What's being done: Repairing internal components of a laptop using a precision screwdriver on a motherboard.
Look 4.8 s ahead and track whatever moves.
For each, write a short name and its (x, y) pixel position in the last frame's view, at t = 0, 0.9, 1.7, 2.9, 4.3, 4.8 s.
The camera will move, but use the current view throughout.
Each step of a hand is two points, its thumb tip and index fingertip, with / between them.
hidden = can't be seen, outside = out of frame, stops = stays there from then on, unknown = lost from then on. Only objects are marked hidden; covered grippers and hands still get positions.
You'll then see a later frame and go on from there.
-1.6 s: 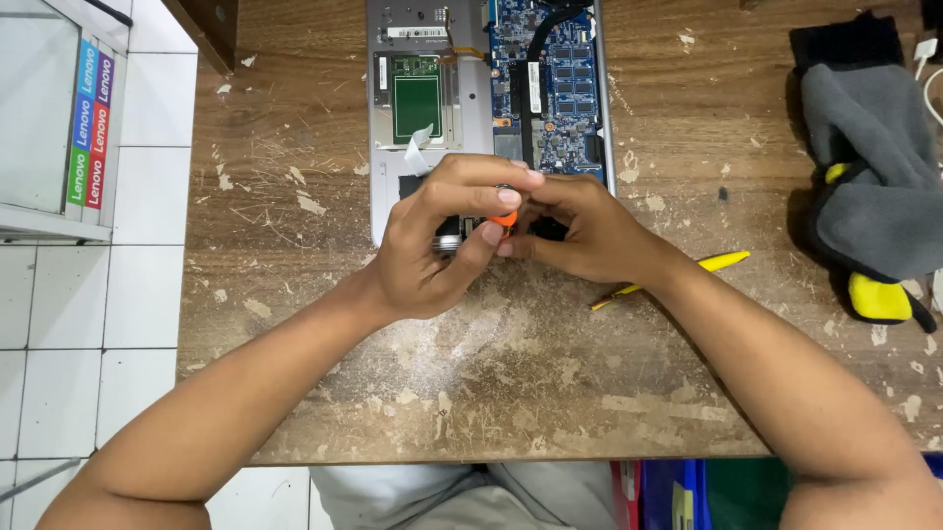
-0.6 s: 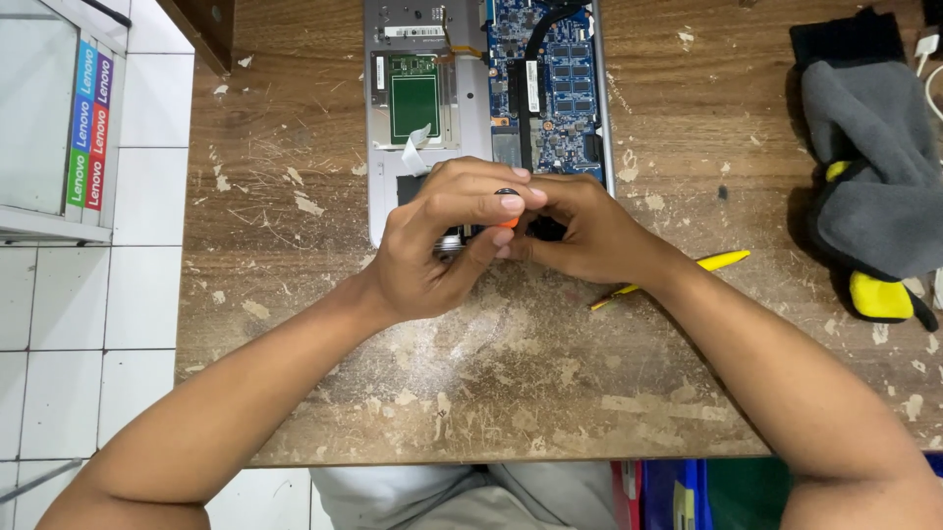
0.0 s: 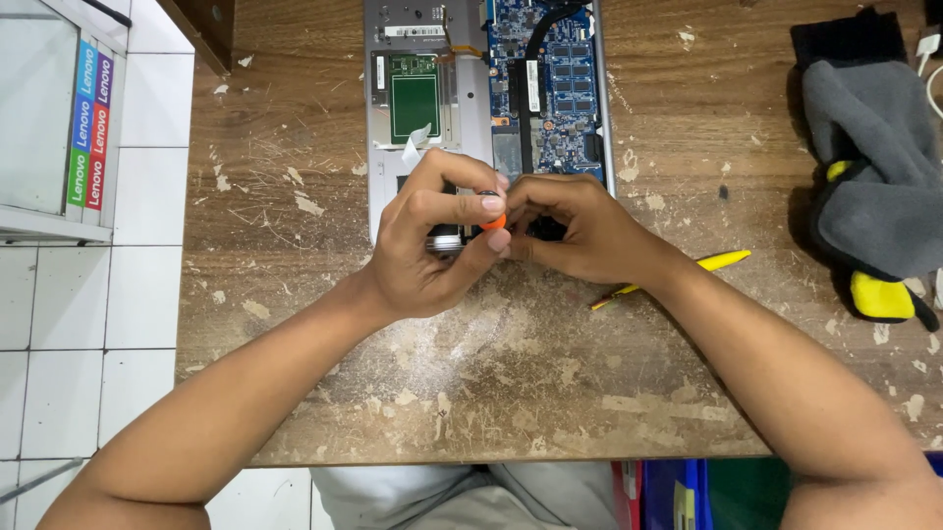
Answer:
orange and black precision screwdriver: (494, 221) (499, 230) (501, 238) (497, 238) (519, 213) (573, 121)
left hand: (505, 234)/(500, 211) (524, 245)/(509, 215) (525, 246)/(517, 225) (524, 250)/(507, 226) (517, 246)/(535, 177) (501, 217)/(509, 217)
right hand: (496, 252)/(490, 229) (499, 248)/(494, 231) (497, 249)/(500, 235) (496, 252)/(501, 235) (500, 236)/(502, 233) (534, 190)/(535, 164)

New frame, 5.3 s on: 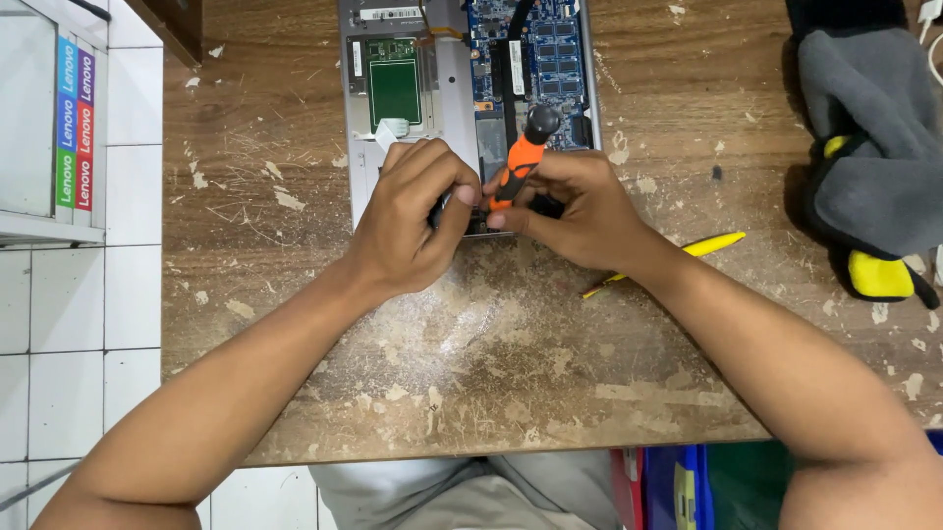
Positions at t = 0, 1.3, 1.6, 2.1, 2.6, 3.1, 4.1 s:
orange and black precision screwdriver: (519, 163) (551, 149) (576, 148) (583, 158) (568, 158) (568, 162) (558, 190)
left hand: (466, 184)/(477, 202) (470, 186)/(471, 222) (486, 230)/(490, 234) (476, 221)/(473, 227) (448, 122)/(372, 12) (420, 127)/(409, 102) (474, 268)/(483, 229)
right hand: (488, 220)/(486, 191) (494, 206)/(494, 180) (512, 197)/(516, 174) (515, 188)/(521, 171) (500, 204)/(512, 190) (498, 211)/(507, 196) (509, 217)/(525, 225)

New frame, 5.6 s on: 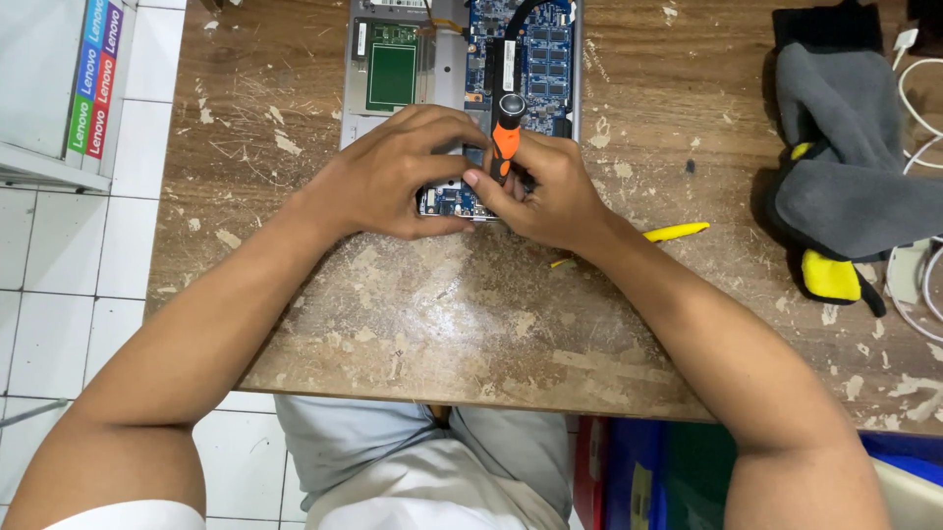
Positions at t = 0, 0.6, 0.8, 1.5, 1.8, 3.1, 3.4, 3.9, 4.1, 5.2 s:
orange and black precision screwdriver: (505, 143) (505, 161) (517, 167) (510, 164) (511, 165) (514, 166) (524, 171) (529, 174) (512, 185) (523, 185)
left hand: (473, 225)/(472, 183) (472, 226)/(470, 194) (467, 218)/(468, 152) (509, 225)/(528, 146) (497, 220)/(529, 140) (474, 196)/(519, 149) (480, 218)/(528, 175) (478, 230)/(537, 182) (469, 220)/(526, 170) unknown
right hand: (471, 170)/(487, 177) (470, 178)/(496, 195) (467, 183)/(500, 204) (477, 172)/(495, 175) (480, 171)/(488, 170) (471, 164)/(502, 199) (477, 179)/(497, 212) (458, 203)/(500, 227) (468, 177)/(492, 199) (451, 202)/(528, 221)

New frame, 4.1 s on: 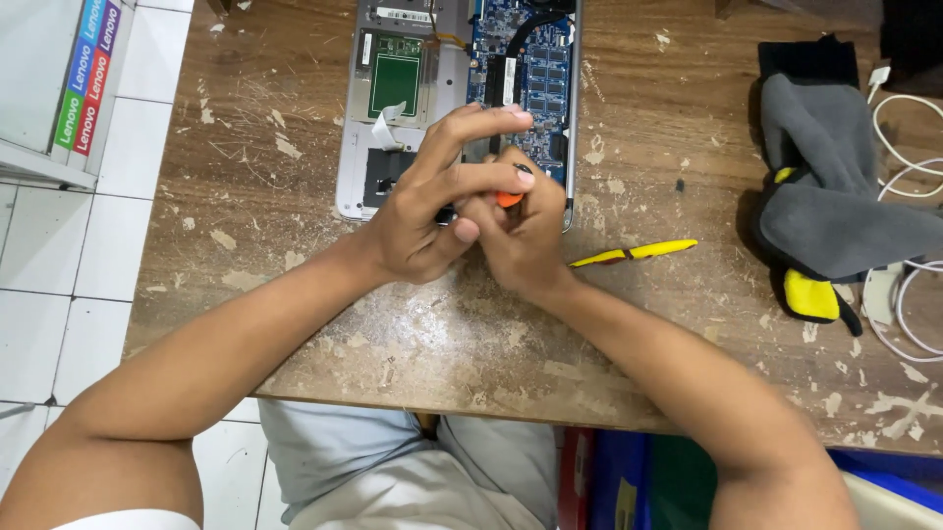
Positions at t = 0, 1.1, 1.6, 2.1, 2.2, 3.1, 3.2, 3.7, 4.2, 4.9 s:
orange and black precision screwdriver: (511, 196) (521, 197) (527, 190) (527, 186) (529, 186) (505, 180) (505, 184) (505, 184) (503, 178) (515, 188)
right hand: (467, 187)/(491, 209) (450, 211)/(525, 232) (455, 202)/(529, 226) (458, 203)/(527, 216) (459, 204)/(527, 218) (500, 200)/(484, 180) (509, 201)/(486, 175) (506, 201)/(490, 197) (510, 198)/(489, 188) (508, 214)/(486, 193)

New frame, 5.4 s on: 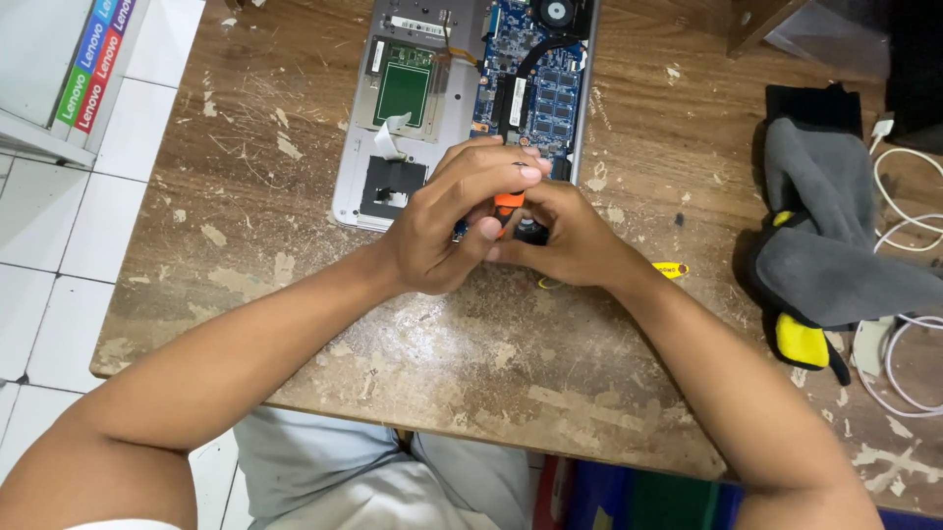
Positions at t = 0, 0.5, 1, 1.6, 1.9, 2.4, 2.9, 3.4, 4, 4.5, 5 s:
left hand: (497, 226)/(539, 173) (494, 221)/(539, 173) (499, 208)/(531, 166) (496, 209)/(528, 165) (511, 231)/(525, 172) (472, 213)/(534, 175) stops

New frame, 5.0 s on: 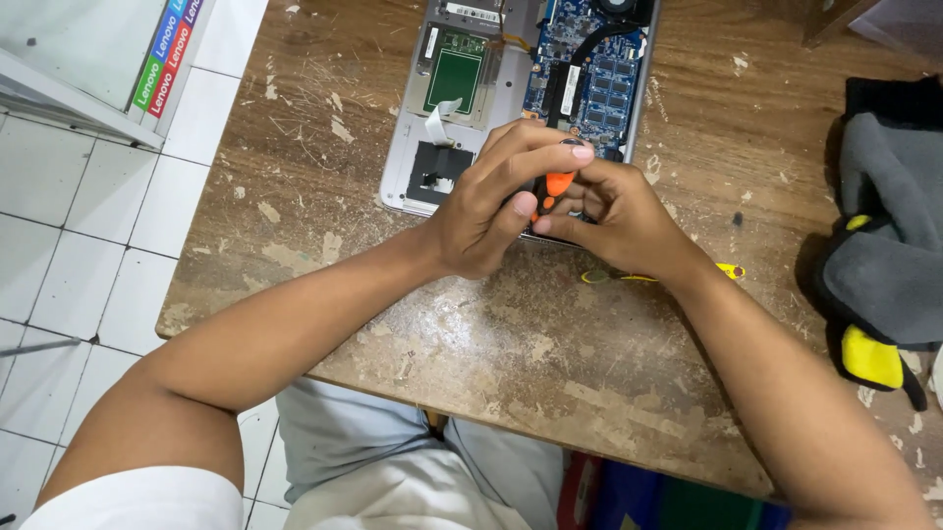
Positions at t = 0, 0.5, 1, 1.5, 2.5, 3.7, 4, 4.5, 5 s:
right hand: (545, 228)/(533, 186) (542, 228)/(529, 188) (542, 229)/(529, 197) (539, 227)/(526, 187) (544, 218)/(528, 207) (539, 227)/(528, 188) stops

